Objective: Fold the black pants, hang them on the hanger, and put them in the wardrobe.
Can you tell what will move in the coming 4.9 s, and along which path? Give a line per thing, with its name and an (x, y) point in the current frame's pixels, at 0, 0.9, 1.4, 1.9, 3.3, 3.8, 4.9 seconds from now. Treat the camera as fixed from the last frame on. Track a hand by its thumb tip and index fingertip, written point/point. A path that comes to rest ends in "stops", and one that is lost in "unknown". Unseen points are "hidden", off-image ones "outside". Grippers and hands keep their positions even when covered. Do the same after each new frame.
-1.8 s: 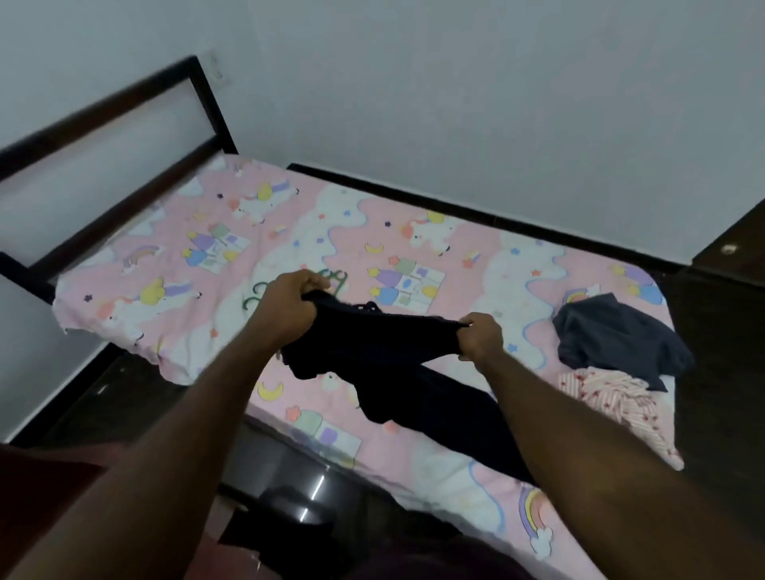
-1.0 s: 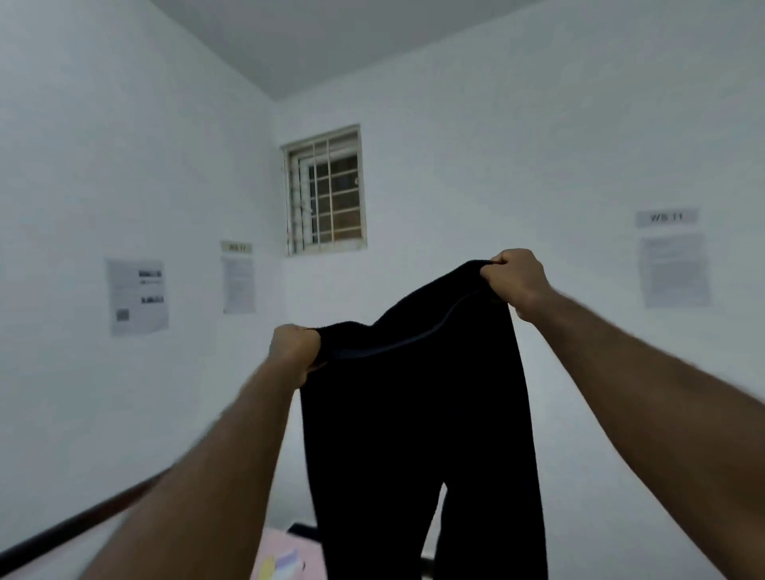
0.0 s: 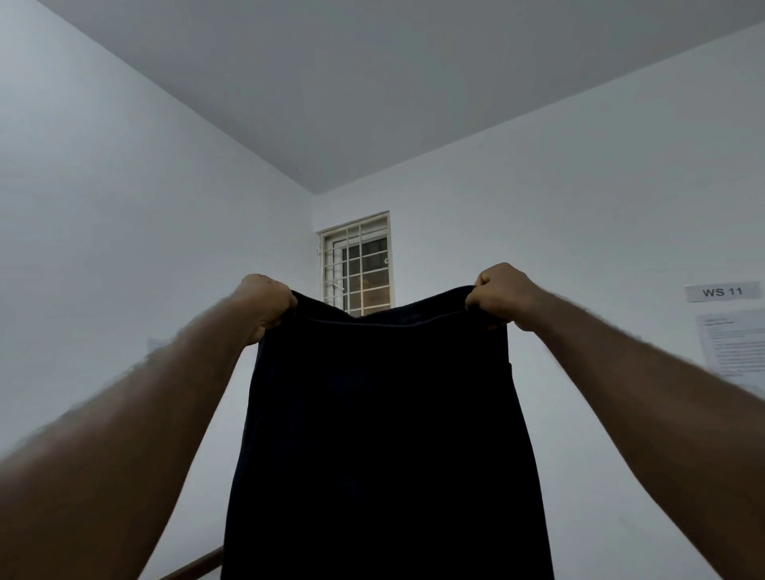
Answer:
black pants: (385, 448) (424, 463) (430, 474) (455, 573) outside outside outside
left hand: (285, 309)/(289, 301) (288, 308)/(285, 308) (298, 306)/(311, 295) (396, 403)/(417, 399) outside outside (485, 448)/(474, 433)
right hand: (471, 307)/(474, 304) (510, 301)/(520, 300) (530, 311)/(523, 305) (441, 395)/(427, 346) outside outside (561, 441)/(551, 430)

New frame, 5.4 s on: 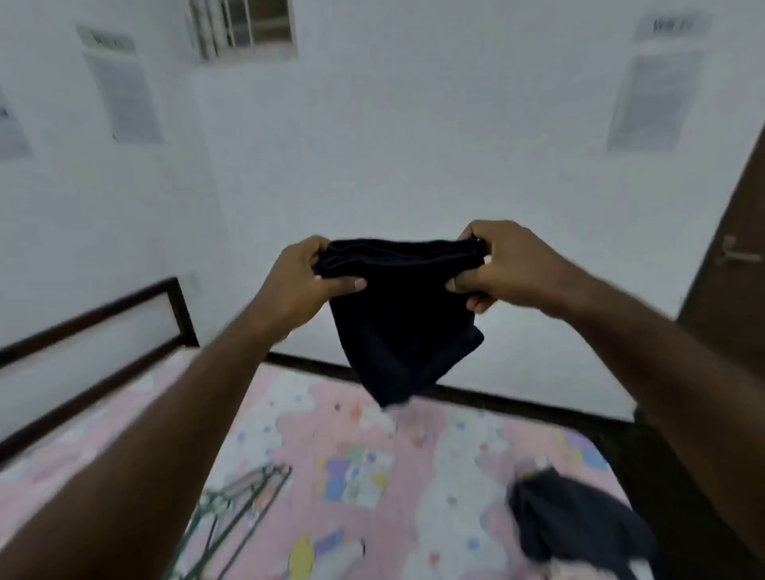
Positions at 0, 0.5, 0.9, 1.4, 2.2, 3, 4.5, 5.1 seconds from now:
black pants: (404, 317) outside outside (306, 352) outside outside (318, 555) (305, 548)
left hand: (363, 283)/(343, 264) outside outside (219, 299)/(213, 279) outside outside (223, 528)/(209, 534) (203, 498)/(187, 506)
right hand: (457, 288)/(461, 265) outside outside (269, 231)/(295, 253) outside/(529, 571) outside outside/(289, 571) outside/(290, 578)

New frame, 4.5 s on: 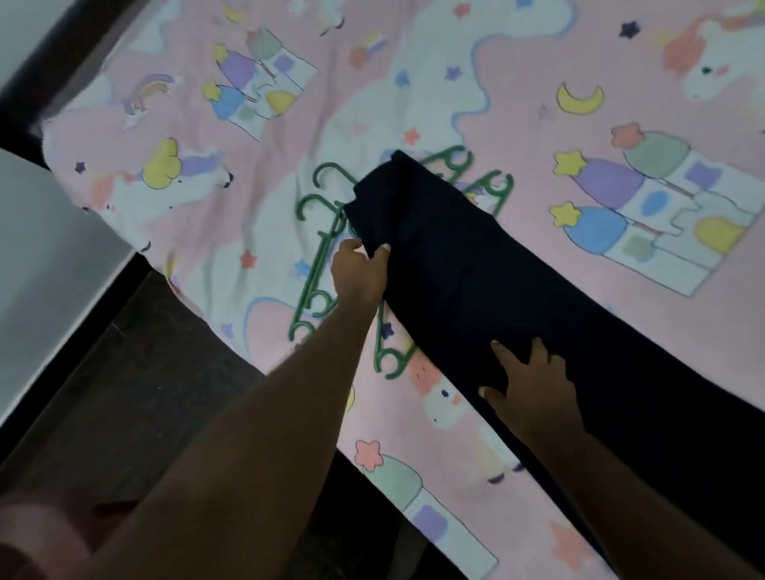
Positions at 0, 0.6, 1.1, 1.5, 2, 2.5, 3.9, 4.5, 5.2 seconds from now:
black pants: (562, 341) (536, 321) (535, 317) (543, 324) (644, 411) (758, 524) (756, 536) (762, 549) outside
left hand: (384, 244)/(362, 244) (345, 184)/(322, 191) (354, 204)/(334, 215) (353, 219)/(343, 218) (578, 399)/(598, 377) (614, 495)/(594, 452) (601, 433)/(597, 446) (659, 504)/(668, 450) (589, 409)/(554, 358)
right hand: (479, 382)/(496, 335) (478, 384)/(493, 339) (485, 399)/(498, 353) (485, 397)/(499, 353) (688, 304)/(591, 296) (687, 431)/(642, 424) (671, 452)/(643, 443) (704, 462)/(639, 445) outside

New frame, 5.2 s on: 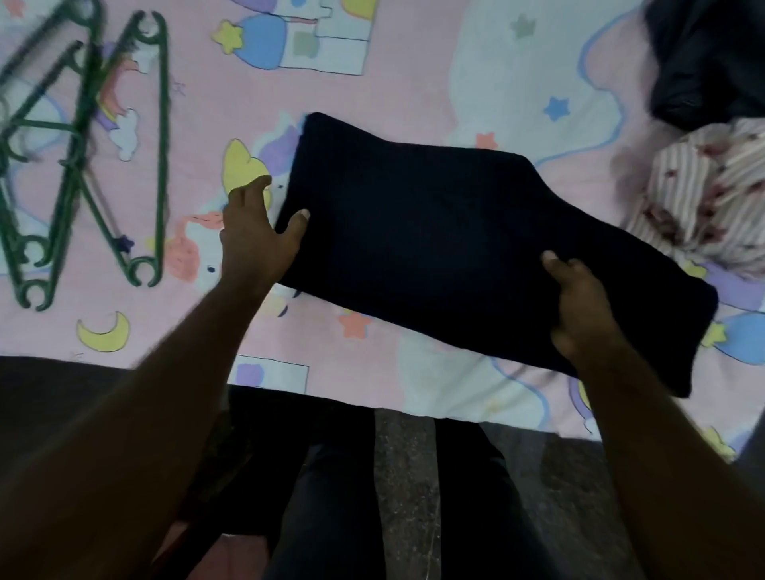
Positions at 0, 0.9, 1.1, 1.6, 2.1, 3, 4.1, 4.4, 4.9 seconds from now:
black pants: (478, 251) (515, 262) (514, 264) (506, 264) (522, 262) (503, 257) (531, 274) (470, 251) (373, 268)
left hand: (303, 212)/(269, 185) (363, 231)/(336, 230) (371, 244)/(343, 236) (360, 269)/(344, 272) (364, 227)/(353, 239) (347, 233)/(330, 245) (348, 233)/(352, 249) (207, 235)/(224, 244) (265, 331)/(226, 308)
right hand: (535, 247)/(533, 247) (672, 327)/(679, 321) (669, 327)/(680, 329) (595, 319)/(628, 294) (381, 219)/(393, 172) (384, 234)/(397, 194) (698, 340)/(713, 337) (684, 234)/(706, 222) (521, 256)/(542, 220)

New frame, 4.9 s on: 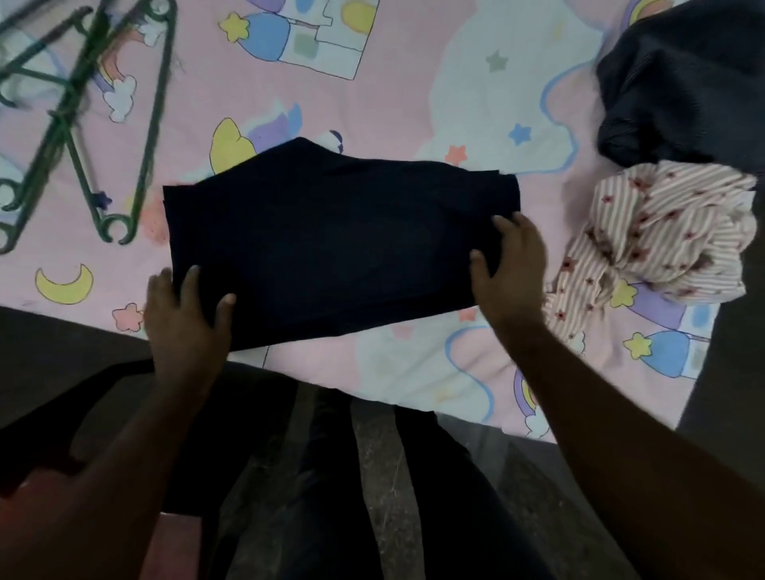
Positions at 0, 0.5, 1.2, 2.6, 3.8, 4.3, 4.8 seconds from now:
black pants: (341, 245) (334, 247) (333, 246) (326, 242) (310, 241) (326, 237) (312, 225)
green plastic hanger: (110, 120) (110, 120) (110, 120) (91, 103) (146, 255) (165, 259) (278, 204)
left hand: (229, 297)/(193, 270) (324, 267)/(310, 231) (307, 273)/(292, 229) (135, 204)/(113, 176) (133, 299)/(144, 299) (149, 302)/(151, 300) (210, 268)/(215, 263)
right hand: (476, 251)/(497, 222) (455, 202)/(482, 172) (401, 220)/(424, 182) (203, 297)/(228, 236) (145, 276)/(170, 256) (175, 259)/(166, 240) (155, 233)/(134, 216)

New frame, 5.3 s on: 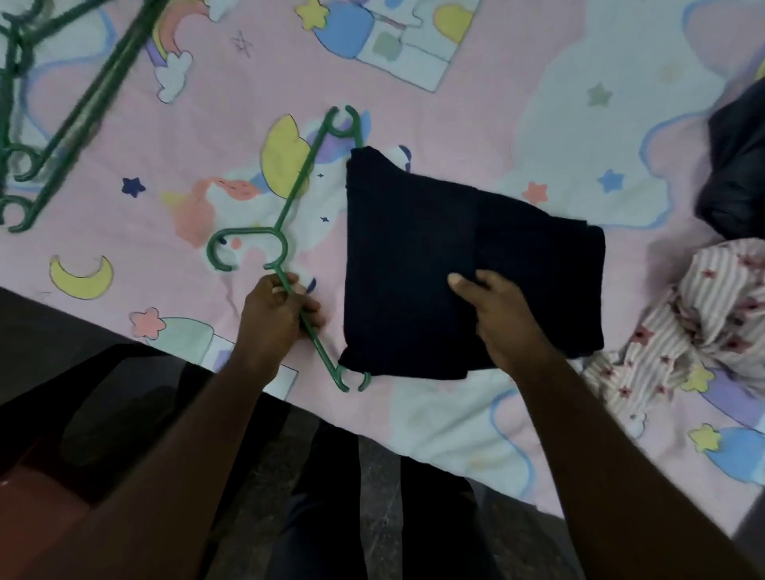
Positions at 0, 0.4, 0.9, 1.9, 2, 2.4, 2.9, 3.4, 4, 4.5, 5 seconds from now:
black pants: (460, 273) (478, 268) (484, 260) (488, 263) (488, 266) (506, 269) (495, 268) (494, 266) (486, 263) (511, 259) (495, 331)
green plastic hanger: (308, 245) (364, 255) (364, 270) (372, 273) (372, 273) (372, 273) (372, 272) (373, 273) (373, 274) (418, 249) hidden
left hand: (301, 291)/(300, 284) (356, 304)/(349, 303) (359, 321)/(350, 326) (464, 294)/(442, 256) (452, 302)/(429, 265) (452, 295)/(412, 270) (463, 312)/(431, 288) (454, 316)/(428, 286) (453, 318)/(416, 285) (476, 313)/(448, 296) (478, 396)/(441, 360)
right hand: (448, 276)/(445, 278) (550, 278)/(557, 274) (573, 277)/(583, 270) (493, 284)/(513, 242) (523, 294)/(551, 254) (438, 252)/(452, 201) (404, 245)/(407, 199) (439, 281)/(443, 237) (533, 291)/(556, 249) (548, 286)/(589, 229) (545, 321)/(537, 283)

